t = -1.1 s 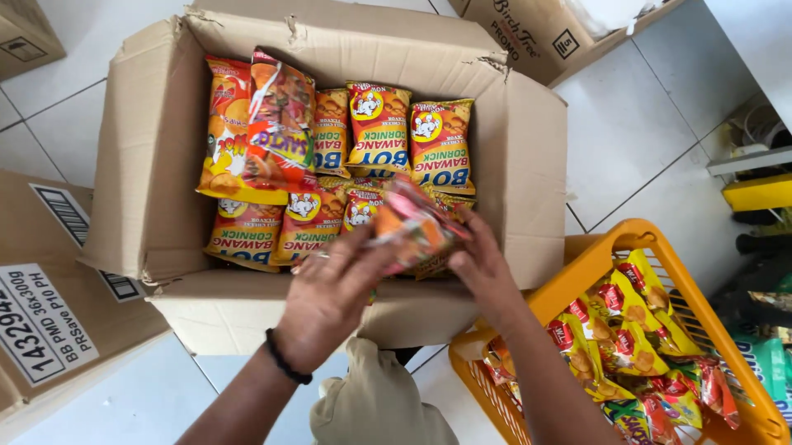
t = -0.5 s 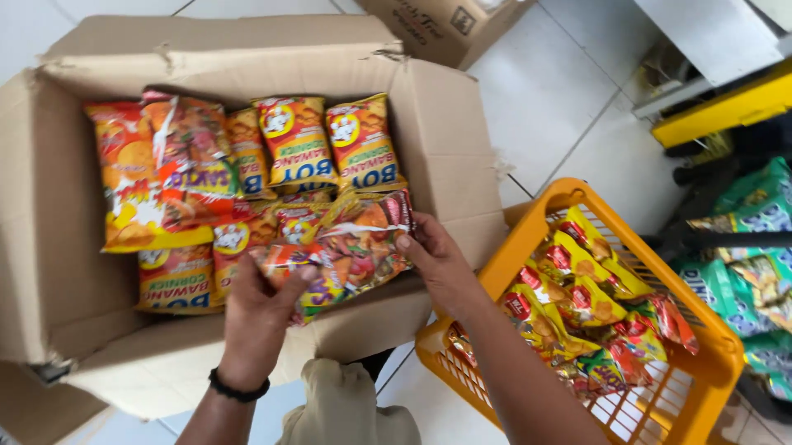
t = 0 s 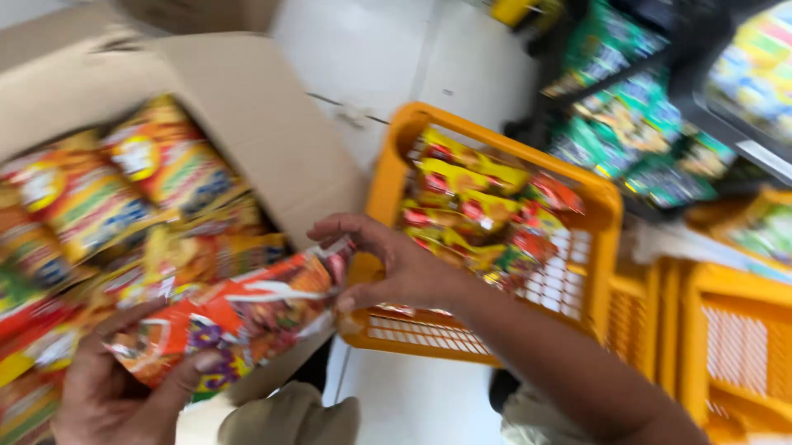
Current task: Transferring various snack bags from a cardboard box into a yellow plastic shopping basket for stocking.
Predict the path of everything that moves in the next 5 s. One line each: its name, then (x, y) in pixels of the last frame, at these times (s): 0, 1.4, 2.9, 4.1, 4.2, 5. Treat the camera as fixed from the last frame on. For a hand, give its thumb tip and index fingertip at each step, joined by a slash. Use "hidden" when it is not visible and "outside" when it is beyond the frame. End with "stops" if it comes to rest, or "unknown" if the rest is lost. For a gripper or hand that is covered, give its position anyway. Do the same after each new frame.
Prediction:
orange-red Sakto snack bag: (235, 319) (535, 285) (510, 291) stops
orange-red Sakto snack bag: hidden hidden outside (552, 192) (570, 197) (494, 238)
left hand: (207, 354)/(155, 312) (503, 308)/(500, 285) outside (469, 285)/(488, 266) (478, 266)/(491, 254) (464, 293)/(483, 272)
right hand: (344, 297)/(327, 215) (550, 304)/(586, 246) (190, 343)/(136, 303) (580, 236)/(578, 212) (594, 239)/(606, 198) (503, 237)/(487, 215)

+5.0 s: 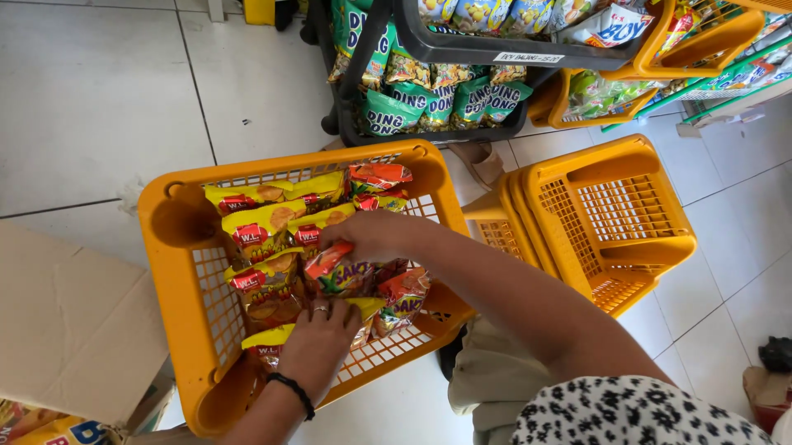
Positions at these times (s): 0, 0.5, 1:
left hand: (338, 340)/(350, 306) (331, 301)/(341, 261) (321, 325)/(323, 286)
right hand: (349, 265)/(324, 247) (369, 259)/(370, 246) (408, 291)/(395, 277)

